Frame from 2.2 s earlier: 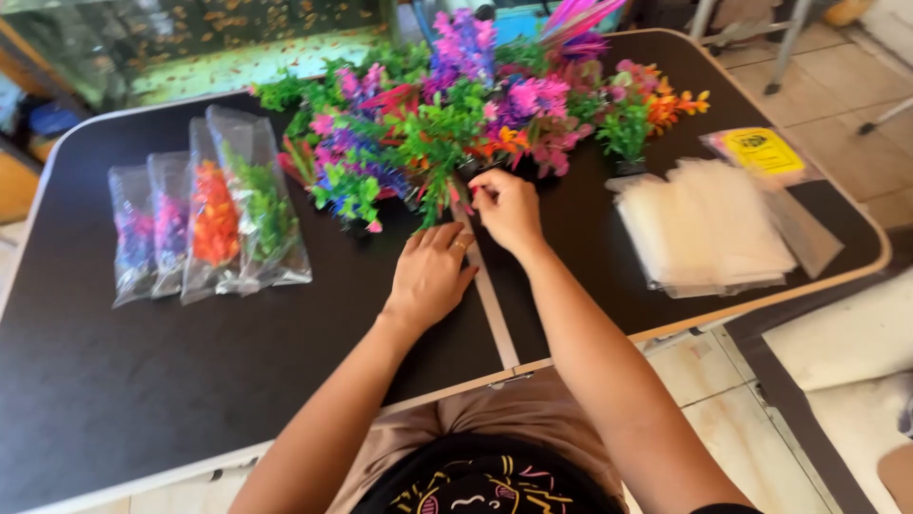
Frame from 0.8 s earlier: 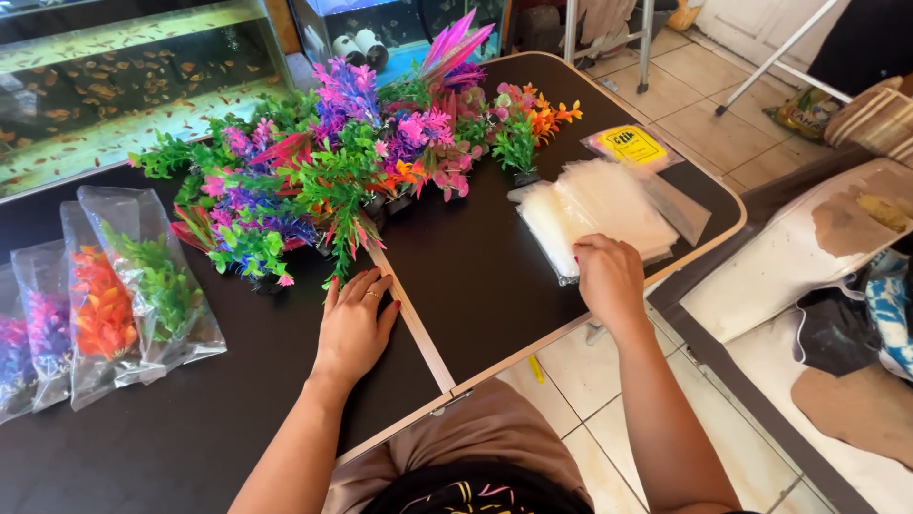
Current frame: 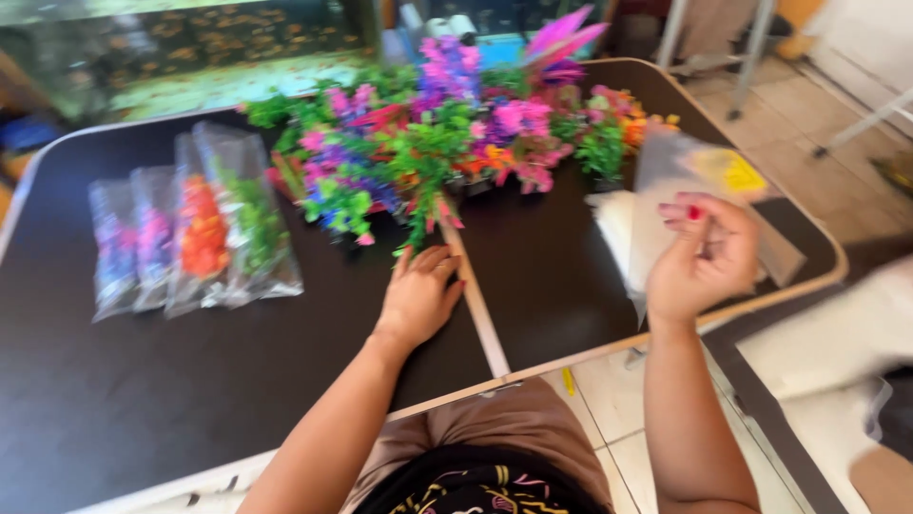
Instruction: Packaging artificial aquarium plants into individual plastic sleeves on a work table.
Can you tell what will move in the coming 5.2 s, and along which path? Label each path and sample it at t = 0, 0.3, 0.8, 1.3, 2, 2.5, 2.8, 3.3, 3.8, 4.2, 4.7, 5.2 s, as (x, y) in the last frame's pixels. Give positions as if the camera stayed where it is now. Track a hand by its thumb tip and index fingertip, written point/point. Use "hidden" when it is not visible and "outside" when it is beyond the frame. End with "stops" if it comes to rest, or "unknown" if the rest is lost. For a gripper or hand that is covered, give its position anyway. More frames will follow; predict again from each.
clear plastic sleeve: (659, 214) (574, 199) (438, 262) (420, 294) (417, 314) (414, 320) (432, 316) (403, 316) (426, 303) (409, 308) (430, 295) (398, 251)
left hand: (461, 285)/(459, 262) (460, 275)/(465, 263) (384, 233)/(402, 225) (392, 234)/(386, 231) (408, 242)/(394, 241) (396, 234)/(397, 251) (411, 244)/(397, 228) (384, 233)/(383, 237) (413, 248)/(394, 231) (415, 257)/(394, 258) (438, 279)/(432, 268) (395, 239)/(394, 251)
right hand: (710, 207)/(700, 202) (607, 166)/(612, 161) (435, 205)/(436, 207) (411, 227)/(405, 215) (408, 231)/(409, 230) (407, 232)/(412, 245) (405, 233)/(406, 240) (393, 260)/(392, 258) (402, 243)/(411, 250) (401, 231)/(396, 223) (428, 203)/(426, 229) (399, 235)/(396, 219)

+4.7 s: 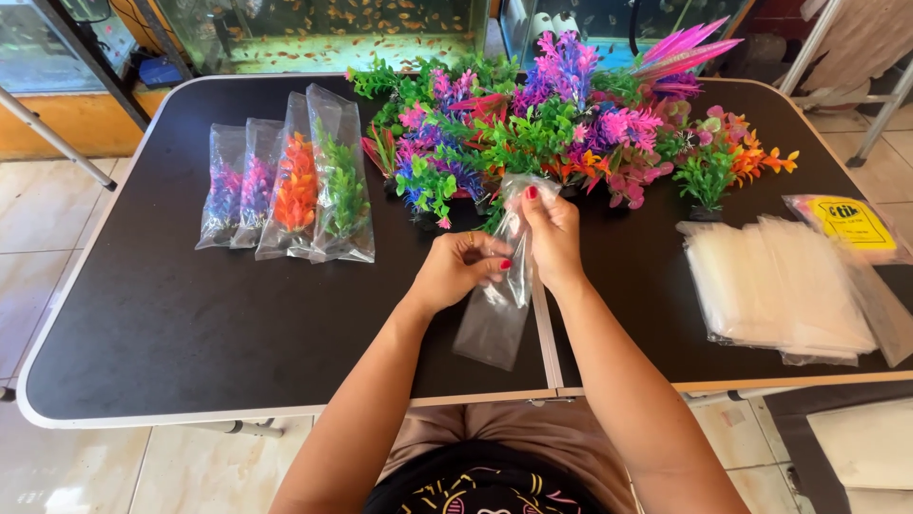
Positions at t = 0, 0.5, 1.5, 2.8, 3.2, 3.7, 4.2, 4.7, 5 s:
clear plastic sleeve: (505, 278) (481, 230) (453, 190) (474, 283) (474, 300) (472, 302) (459, 255) (452, 267) (450, 270)
left hand: (514, 264)/(510, 253) (481, 218)/(477, 229) (465, 212)/(463, 223) (483, 233)/(465, 234) (480, 222)/(471, 223) (478, 228)/(465, 235) (402, 184)/(411, 197) (406, 182)/(414, 202) (412, 184)/(421, 203)
right hand: (522, 186)/(514, 213) (487, 214)/(485, 198) (474, 244)/(474, 241) (473, 229)/(475, 207) (473, 230)/(476, 223) (484, 223)/(489, 234) (560, 189)/(548, 176) (523, 203)/(526, 153) (529, 187)/(536, 164)

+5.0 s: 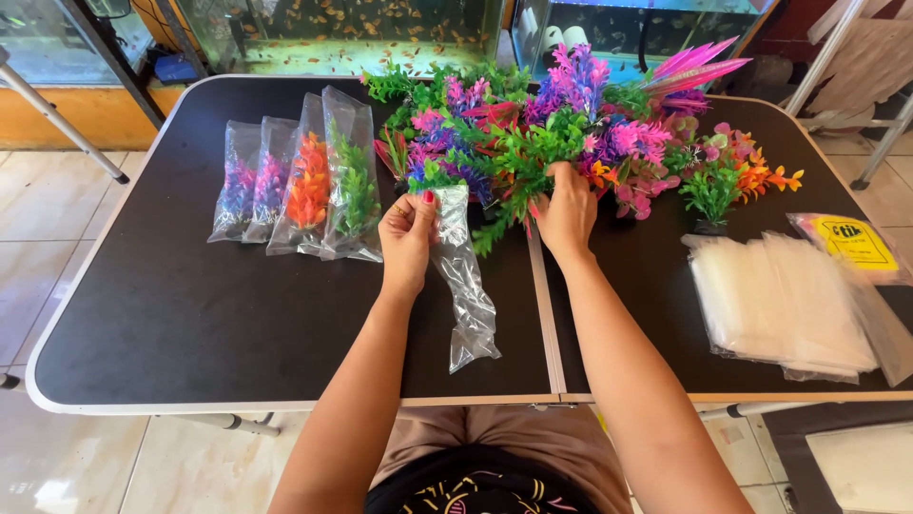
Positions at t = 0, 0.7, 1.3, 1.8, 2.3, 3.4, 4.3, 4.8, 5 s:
clear plastic sleeve: (462, 277) (464, 277) (456, 270) (473, 314) (472, 310) (474, 306) (485, 293) stops
green leafy artificial plant: (536, 157) (596, 107) (627, 80) (570, 114) (549, 145) stops
pink and green spiky artificial plant: hidden (516, 181) (516, 181) (516, 181) (516, 181) (596, 137) (547, 195) (553, 197) (543, 198)
left hand: (429, 190)/(436, 209) (437, 193)/(437, 211) (416, 190)/(419, 210) (496, 241)/(485, 252) (486, 236)/(480, 248) (491, 237)/(476, 232) (492, 227)/(491, 223) (498, 234)/(497, 227) (493, 236)/(480, 236)
right hand: (541, 197)/(550, 176) (579, 135)/(615, 111) (609, 103)/(615, 109) (600, 154)/(589, 110) (554, 189)/(534, 176) (619, 128)/(596, 135) (504, 220)/(517, 211) (507, 219)/(518, 218) (502, 218)/(505, 218)

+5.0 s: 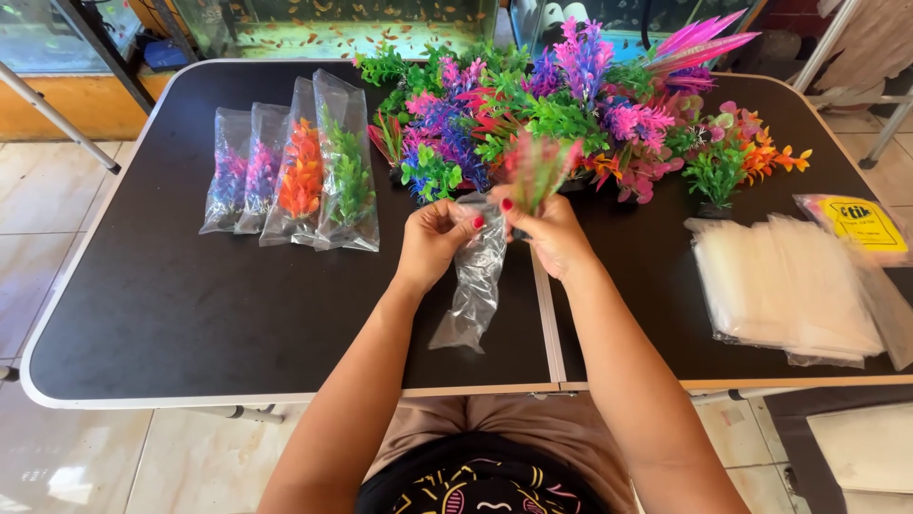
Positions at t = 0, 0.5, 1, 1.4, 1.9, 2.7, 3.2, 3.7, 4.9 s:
clear plastic sleeve: (476, 276) (471, 275) (490, 288) (489, 292) (488, 296) (465, 286) (484, 291) (482, 288) (477, 288)
pink and green spiky artificial plant: (536, 180) (531, 186) (573, 153) (572, 179) (552, 186) (549, 178) (540, 181) (561, 171) (545, 185)
left hand: (486, 220)/(473, 221) (483, 206)/(483, 202) (500, 229)/(479, 222) (496, 227)/(476, 223) (495, 227)/(476, 223) (482, 210)/(480, 221) (500, 240)/(491, 223) (496, 234)/(486, 218) (498, 233)/(483, 215)
right hand: (494, 201)/(499, 201) (491, 209)/(499, 216) (543, 171)/(539, 168) (527, 192)/(531, 178) (506, 201)/(515, 186) (510, 204)/(515, 172) (508, 200)/(512, 171) (526, 181)/(538, 157) (512, 196)/(519, 175)

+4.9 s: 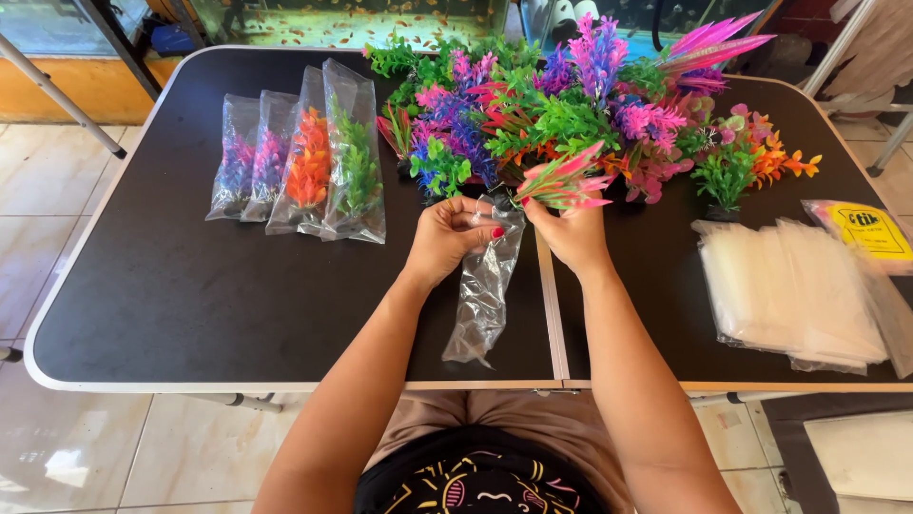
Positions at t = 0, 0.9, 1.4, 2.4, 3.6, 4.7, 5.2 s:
clear plastic sleeve: (485, 286) (468, 289) (468, 295) (495, 297) (474, 290) (491, 295) (483, 287)
pink and green spiky artificial plant: (558, 184) (537, 177) (509, 174) (494, 185) (497, 199) (499, 225) (494, 244)
left hand: (508, 231)/(493, 212) (503, 217)/(501, 212) (506, 220)/(492, 205) (493, 207)/(490, 215) stops
right hand: (524, 194)/(532, 173) (510, 208)/(523, 168) (500, 204)/(512, 175) (502, 204)/(507, 201) (499, 208)/(501, 212) (504, 198)/(508, 200) (498, 198)/(502, 200)

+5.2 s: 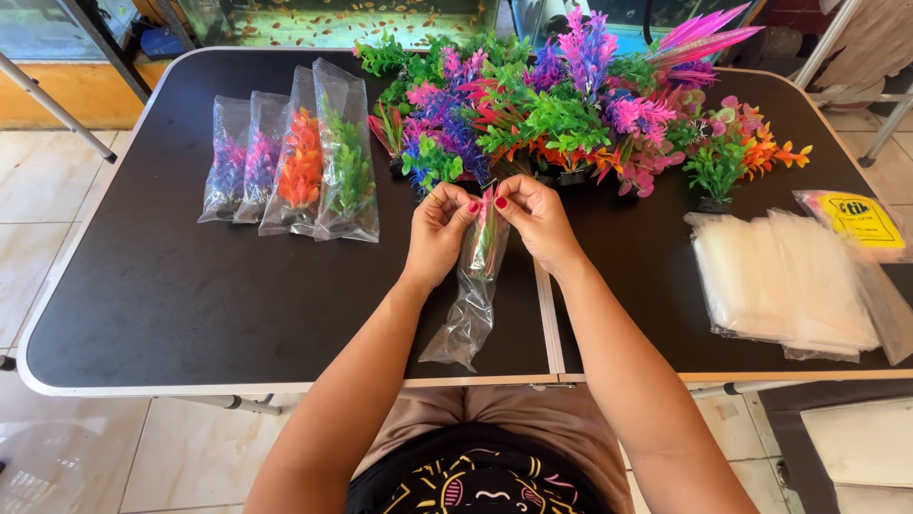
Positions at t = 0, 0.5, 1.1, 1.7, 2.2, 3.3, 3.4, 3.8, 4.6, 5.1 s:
clear plastic sleeve: (475, 283) (475, 285) (483, 262) (492, 252) (494, 256) (494, 246) (496, 246) (502, 262) (507, 233) (525, 233)
pink and green spiky artificial plant: (485, 240) (485, 253) (496, 228) (509, 229) (510, 233) (504, 230) (506, 230) (515, 251) (508, 220) (528, 225)
left hand: (478, 200)/(471, 205) (481, 202)/(475, 207) (524, 252)/(513, 246) (517, 255)/(505, 254) (515, 257)/(508, 257) (517, 266)/(512, 259) (514, 263)/(513, 253) (517, 279)/(514, 271) (520, 262)/(514, 247) (519, 277)/(510, 265)
right hand: (488, 194)/(492, 196) (493, 195)/(496, 196) (521, 173)/(524, 174) (544, 163)/(549, 162) (534, 172)/(540, 151) (539, 165)/(540, 136) (540, 167)/(552, 125) (558, 159)/(569, 124) (523, 170)/(529, 183) (552, 155)/(562, 165)

